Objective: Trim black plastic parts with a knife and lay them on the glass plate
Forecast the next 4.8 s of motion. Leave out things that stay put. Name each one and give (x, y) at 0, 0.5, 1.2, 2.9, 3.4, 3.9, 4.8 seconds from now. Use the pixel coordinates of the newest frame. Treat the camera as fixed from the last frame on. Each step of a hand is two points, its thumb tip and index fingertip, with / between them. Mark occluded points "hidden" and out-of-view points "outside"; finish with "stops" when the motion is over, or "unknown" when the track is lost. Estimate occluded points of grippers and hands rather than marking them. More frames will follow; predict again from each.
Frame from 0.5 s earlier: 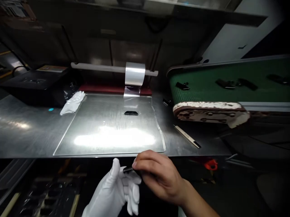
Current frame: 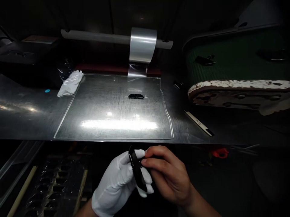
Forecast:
black trapezoid plastic part: (137, 169) (133, 167) (132, 163) hidden hidden (128, 160) (125, 169)
cream utility knife: (199, 123) (199, 123) (199, 123) (199, 123) (199, 123) (191, 122) (136, 163)
left hand: (131, 163)/(143, 152) (123, 159)/(139, 149) (118, 149)/(142, 159) unknown
right hand: (154, 166)/(143, 164) (141, 159)/(138, 159) (144, 161)/(140, 156) (274, 194)/(265, 186) outside (187, 121)/(181, 117) (147, 164)/(131, 159)

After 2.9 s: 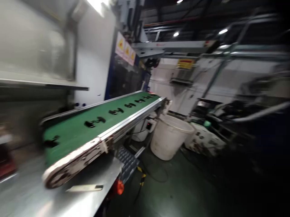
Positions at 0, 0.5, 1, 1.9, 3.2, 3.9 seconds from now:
cream utility knife: (85, 188) (85, 188) (73, 197) hidden hidden hidden
right hand: outside (147, 155)/(147, 157) (62, 209)/(59, 206) unknown

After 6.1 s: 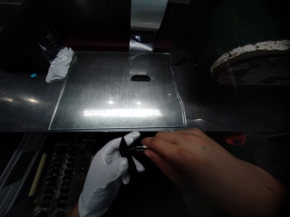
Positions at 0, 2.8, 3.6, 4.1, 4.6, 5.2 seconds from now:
black trapezoid plastic part: (127, 157) (123, 148) (115, 165) (109, 180) (123, 162) (126, 173)
cream utility knife: (142, 148) (149, 161) (147, 161) (145, 155) (149, 137) (145, 142)
left hand: (130, 153)/(134, 135) (126, 142)/(123, 134) unknown
right hand: (148, 153)/(152, 160) (158, 163)/(160, 171) (156, 164)/(139, 151) (152, 157)/(141, 147) (158, 143)/(146, 134) (152, 147)/(150, 144)

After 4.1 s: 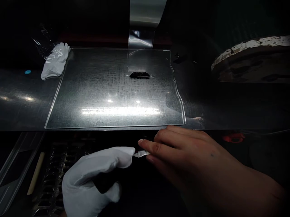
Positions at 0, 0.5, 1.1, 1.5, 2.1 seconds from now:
black trapezoid plastic part: (106, 180) (122, 161) (125, 173) (129, 162) (132, 162)
cream utility knife: (144, 154) (149, 135) (145, 140) (143, 144) (144, 145)
left hand: (115, 174)/(104, 157) (119, 149)/(130, 142) (122, 155)/(139, 152) (133, 158)/(142, 154) (136, 155)/(142, 157)
right hand: (151, 155)/(140, 146) (158, 142)/(145, 133) (151, 146)/(149, 142) (153, 146)/(142, 138) (155, 144)/(145, 140)

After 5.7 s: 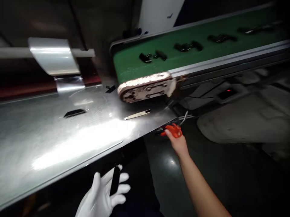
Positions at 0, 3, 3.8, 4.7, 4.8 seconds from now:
black trapezoid plastic part: (115, 180) (50, 99) hidden (63, 137) (64, 139)
cream utility knife: (138, 115) (138, 115) (135, 120) (72, 139) (67, 142)
red air blow gun: (173, 131) hidden (165, 131) stops
left hand: (100, 172)/(120, 170) (53, 132)/(64, 121) (75, 112)/(79, 114) (48, 145)/(51, 141) (53, 146)/(55, 144)
right hand: (166, 130)/(166, 129) (88, 109)/(90, 113) (137, 122)/(135, 120) (76, 137)/(75, 137) (71, 139)/(71, 139)

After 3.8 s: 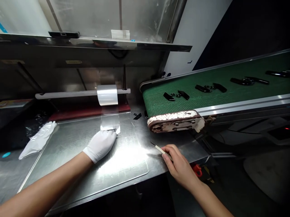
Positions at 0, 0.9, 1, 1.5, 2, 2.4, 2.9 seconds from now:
black trapezoid plastic part: (107, 171) (107, 171) (107, 171) (107, 171) (112, 170) (89, 206) outside
cream utility knife: (162, 151) (108, 160) (104, 161) (131, 159) (163, 149) stops
left hand: (113, 136)/(114, 137) (94, 162)/(95, 158) (96, 163)/(97, 161) (98, 164)/(97, 165) (108, 170)/(114, 167) (87, 195)/(98, 190) outside
right hand: (165, 154)/(162, 151) (113, 159)/(111, 158) (109, 160)/(107, 159) (136, 158)/(133, 157) (141, 157)/(134, 152) (127, 160)/(118, 160) outside/(80, 214)

